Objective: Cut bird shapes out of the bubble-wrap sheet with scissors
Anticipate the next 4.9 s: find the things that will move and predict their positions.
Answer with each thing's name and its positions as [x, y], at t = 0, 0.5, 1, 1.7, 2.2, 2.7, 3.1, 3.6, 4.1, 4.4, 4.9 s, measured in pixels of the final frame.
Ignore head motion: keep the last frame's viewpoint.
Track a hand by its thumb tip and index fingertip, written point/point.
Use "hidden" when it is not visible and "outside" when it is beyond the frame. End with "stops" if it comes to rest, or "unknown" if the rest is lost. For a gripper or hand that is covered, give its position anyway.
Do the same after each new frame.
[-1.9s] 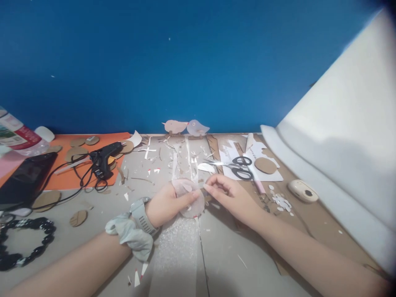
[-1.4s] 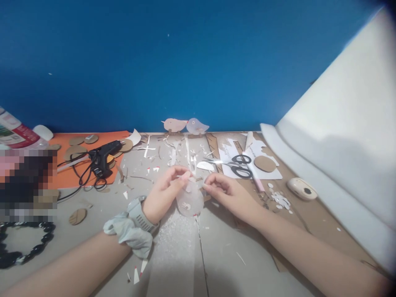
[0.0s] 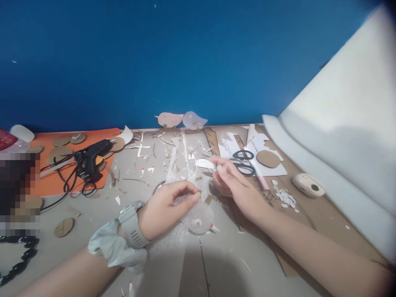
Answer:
small pale tape strip: [199, 191] [199, 192] [200, 191] [203, 193] [202, 196] [203, 200] [203, 202] [203, 204] stops
left hand: [198, 196]/[200, 200] [197, 194]/[200, 196] [197, 194]/[200, 199] [199, 198]/[202, 202] [200, 201]/[204, 205] [201, 206]/[205, 210] [201, 208]/[203, 214] [201, 209]/[203, 214] stops
right hand: [221, 167]/[211, 158] [215, 168]/[208, 158] [214, 172]/[205, 164] [209, 185]/[217, 202] [207, 194]/[222, 205] [207, 199]/[225, 205] [207, 203]/[226, 207] [207, 205]/[225, 211] [205, 206]/[225, 212] [205, 207]/[225, 213] [206, 206]/[226, 215]

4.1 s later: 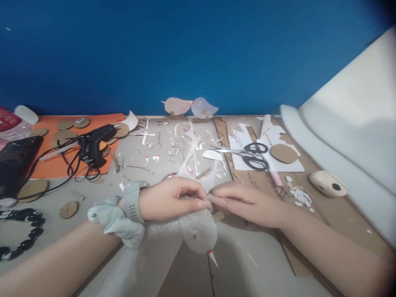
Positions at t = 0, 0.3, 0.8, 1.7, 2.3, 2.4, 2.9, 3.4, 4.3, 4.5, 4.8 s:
small pale tape strip: [210, 198] [209, 198] [210, 198] [209, 195] [209, 193] stops
left hand: [209, 205]/[210, 210] [208, 206]/[209, 210] [209, 204]/[209, 209] [209, 199]/[212, 203] [209, 197]/[210, 202] [209, 197]/[208, 203] [209, 194]/[208, 201] [207, 195]/[207, 202] [203, 192]/[205, 199] [204, 193]/[206, 199] [206, 194]/[206, 201]
right hand: [213, 199]/[234, 206] [213, 199]/[234, 207] [215, 198]/[235, 210] [214, 194]/[228, 211] [214, 192]/[229, 208] [212, 189]/[221, 200] [210, 185]/[214, 192] [211, 188]/[214, 195] [212, 191]/[217, 199] stops

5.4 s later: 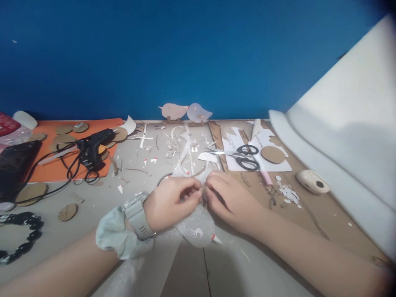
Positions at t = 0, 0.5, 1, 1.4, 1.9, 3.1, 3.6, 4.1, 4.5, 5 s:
black-handled scissors: [235, 155] [235, 155] [235, 155] [235, 155] [235, 155] [240, 156] [205, 171] [204, 168] stops
small pale tape strip: [203, 190] [203, 189] [201, 187] [202, 186] [200, 182] [183, 157] [169, 149] stops
left hand: [198, 193]/[201, 199] [199, 194]/[199, 200] [198, 193]/[197, 199] [199, 190]/[199, 198] [199, 180]/[196, 185] [184, 157]/[185, 163] [168, 150]/[175, 150] [169, 151]/[173, 147] [171, 152]/[173, 149] [170, 150]/[177, 153]
right hand: [208, 190]/[212, 200] [207, 191]/[213, 199] [206, 190]/[214, 197] [206, 188]/[213, 198] [206, 185]/[209, 195] [254, 165]/[254, 165] [217, 170]/[216, 160] stops

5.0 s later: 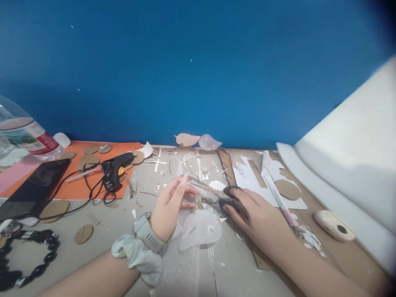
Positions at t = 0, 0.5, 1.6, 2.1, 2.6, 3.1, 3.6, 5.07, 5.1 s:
left hand: [186, 180]/[191, 182] [185, 180]/[192, 187] [187, 182]/[193, 191] [188, 182]/[191, 195] [188, 182]/[190, 197] [189, 182]/[190, 194] [188, 183]/[191, 195] [189, 182]/[186, 194] [189, 183]/[186, 194]

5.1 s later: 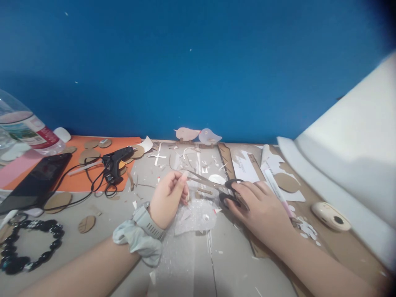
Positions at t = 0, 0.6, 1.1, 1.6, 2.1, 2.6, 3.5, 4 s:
small pale tape strip: [186, 173] [189, 176] [187, 175] [188, 173] [188, 177] [189, 178] [192, 182] [196, 184]
left hand: [189, 175]/[186, 186] [192, 180]/[189, 182] [191, 179]/[191, 178] [190, 177]/[190, 178] [192, 177]/[189, 189] [193, 178]/[189, 190] [195, 180]/[191, 192] [197, 184]/[193, 186]

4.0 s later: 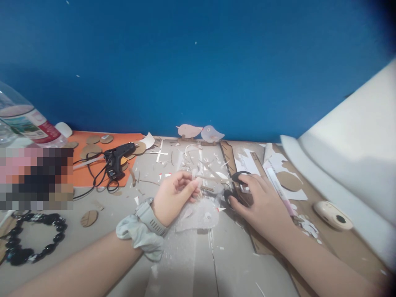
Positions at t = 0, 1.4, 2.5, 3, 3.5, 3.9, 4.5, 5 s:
small pale tape strip: [199, 180] [198, 178] [186, 168] [189, 170] [186, 169] [202, 185] stops
left hand: [199, 180]/[195, 182] [198, 180]/[197, 184] [189, 169]/[193, 170] [189, 170]/[193, 172] [185, 170]/[194, 170] [201, 184]/[198, 167] [203, 186]/[202, 173] [203, 186]/[202, 175]

